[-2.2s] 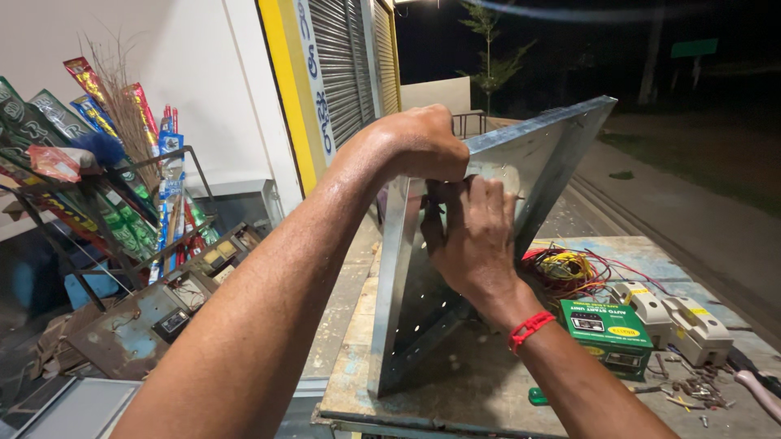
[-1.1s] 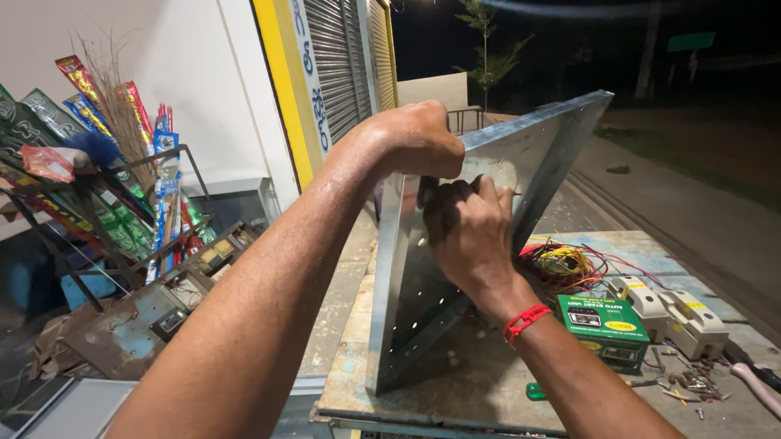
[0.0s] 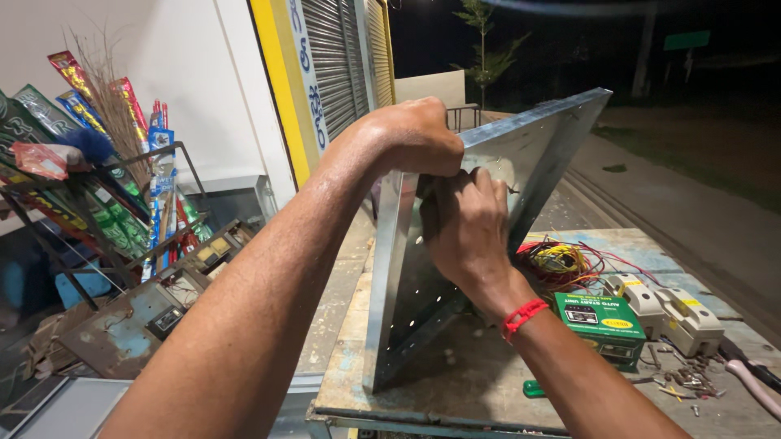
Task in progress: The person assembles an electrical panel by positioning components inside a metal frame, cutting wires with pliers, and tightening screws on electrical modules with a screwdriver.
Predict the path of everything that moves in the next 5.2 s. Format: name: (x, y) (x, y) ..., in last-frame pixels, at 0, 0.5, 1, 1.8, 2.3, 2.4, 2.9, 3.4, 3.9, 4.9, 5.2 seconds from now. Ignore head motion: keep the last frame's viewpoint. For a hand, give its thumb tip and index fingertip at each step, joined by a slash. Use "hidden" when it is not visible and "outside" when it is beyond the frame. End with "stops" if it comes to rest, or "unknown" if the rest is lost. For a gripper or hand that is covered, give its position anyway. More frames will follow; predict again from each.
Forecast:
left hand: (437, 153)/(425, 158) (432, 156)/(420, 156) (427, 175)/(428, 168) (398, 144)/(420, 141) (398, 140)/(412, 152) (400, 141)/(416, 155) (404, 136)/(420, 157) (408, 135)/(422, 159) (412, 141)/(423, 171) (429, 141)/(439, 158) (423, 139)/(430, 160)
right hand: (427, 201)/(430, 187) (423, 203)/(429, 192) (431, 210)/(436, 198) (445, 201)/(433, 199) (434, 208)/(435, 214) (433, 210)/(433, 205) (436, 212)/(439, 212) (442, 215)/(443, 211) (431, 209)/(444, 196) stops

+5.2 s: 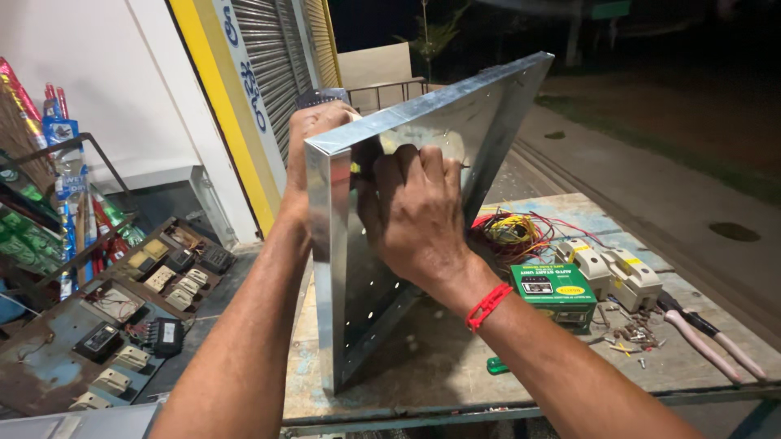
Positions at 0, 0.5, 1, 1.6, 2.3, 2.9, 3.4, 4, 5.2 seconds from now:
shiny metal panel with holes: (409, 206) (409, 206) (414, 206) (418, 209) (414, 207) (416, 205) (410, 208) (434, 202) (387, 197)
pink-handled pliers: (697, 327) (697, 327) (697, 327) (697, 327) (697, 327) (697, 327) (697, 327) (697, 327) (708, 282)
left hand: (349, 114)/(361, 138) (352, 109)/(346, 137) (360, 110)/(369, 132) (359, 109)/(364, 139) (346, 102)/(351, 134) (349, 104)/(366, 141) (348, 77)/(366, 89) (396, 178)/(405, 90) (373, 117)/(354, 75)
right hand: (364, 189)/(379, 180) (361, 191)/(376, 175) (368, 187)/(381, 175) (371, 194)/(384, 180) (370, 192)/(386, 175) (383, 196)/(389, 184) (372, 196)/(377, 186) (418, 246)/(430, 215) (699, 276)/(678, 281)

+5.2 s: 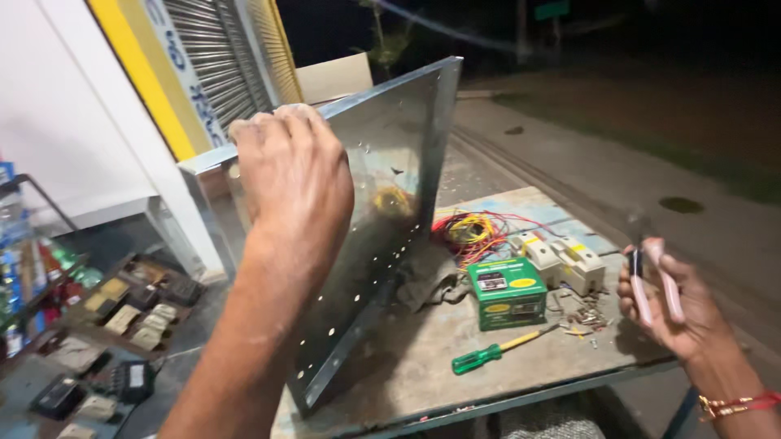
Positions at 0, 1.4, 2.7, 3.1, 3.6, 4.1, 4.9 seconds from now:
shiny metal panel with holes: (336, 219) (341, 233) (355, 224) (351, 226) (344, 233) stops
pink-handled pliers: (648, 266) (368, 234) (371, 232) (363, 231) (363, 233) (360, 234) (367, 243)
left hand: (314, 146)/(292, 108) (252, 122)/(284, 134) (274, 133)/(290, 145) (279, 137)/(294, 142) (288, 152)/(309, 151) stops
right hand: (641, 261)/(626, 267) (431, 252)/(421, 197) (425, 266)/(419, 218) (426, 254)/(427, 210) (428, 249)/(433, 206) (422, 242)/(434, 208) (413, 291)/(402, 260)

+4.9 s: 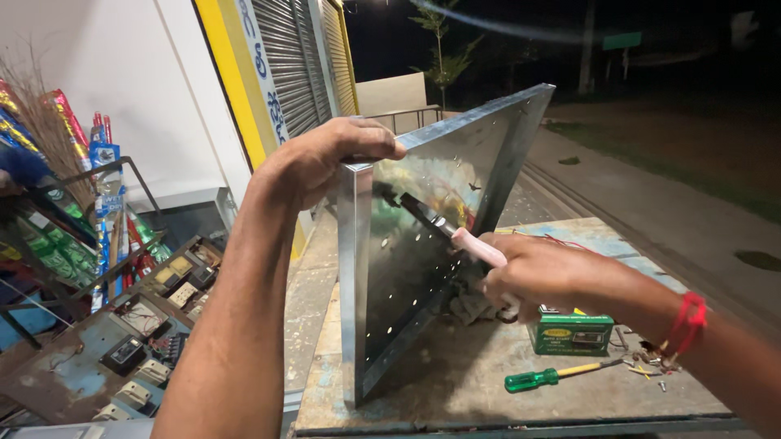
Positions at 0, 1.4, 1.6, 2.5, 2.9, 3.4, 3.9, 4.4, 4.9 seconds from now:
right hand: (489, 290)/(474, 262) (485, 280)/(481, 259) (490, 280)/(480, 227) (499, 263)/(505, 211) (479, 283)/(472, 273) (487, 271)/(488, 227) (497, 265)/(496, 227) (488, 270)/(488, 221) (476, 291)/(462, 257)

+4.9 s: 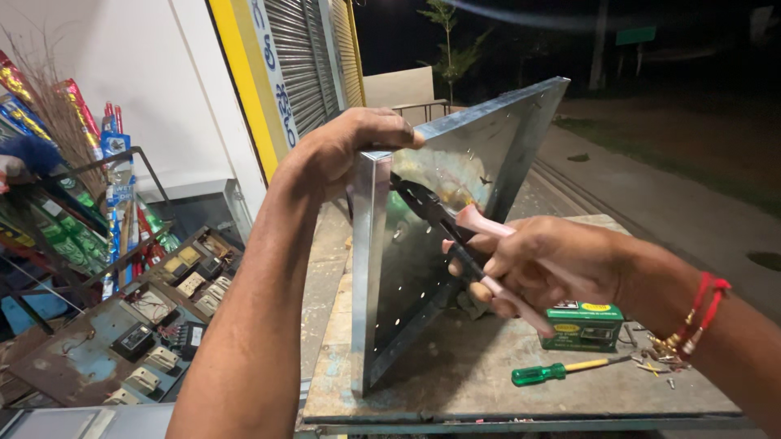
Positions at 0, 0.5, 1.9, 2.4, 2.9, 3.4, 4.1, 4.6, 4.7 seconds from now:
pink-handled pliers: (469, 235) (464, 223) (469, 215) (467, 230) (466, 222) (469, 215) (468, 233) (465, 220) (463, 216)
left hand: (406, 138)/(412, 144) (402, 140)/(410, 144) (399, 131)/(414, 140) (399, 137)/(411, 142) (397, 130)/(412, 141) (394, 123)/(413, 138) (392, 124)/(411, 139) (394, 128)/(411, 138) (395, 131)/(410, 139)
right hand: (489, 291)/(474, 257) (498, 270)/(501, 213) (502, 232)/(520, 214) (499, 266)/(487, 267) (496, 264)/(501, 216) (499, 232)/(517, 206) (490, 258)/(478, 265) (496, 261)/(502, 207) (496, 254)/(508, 211)

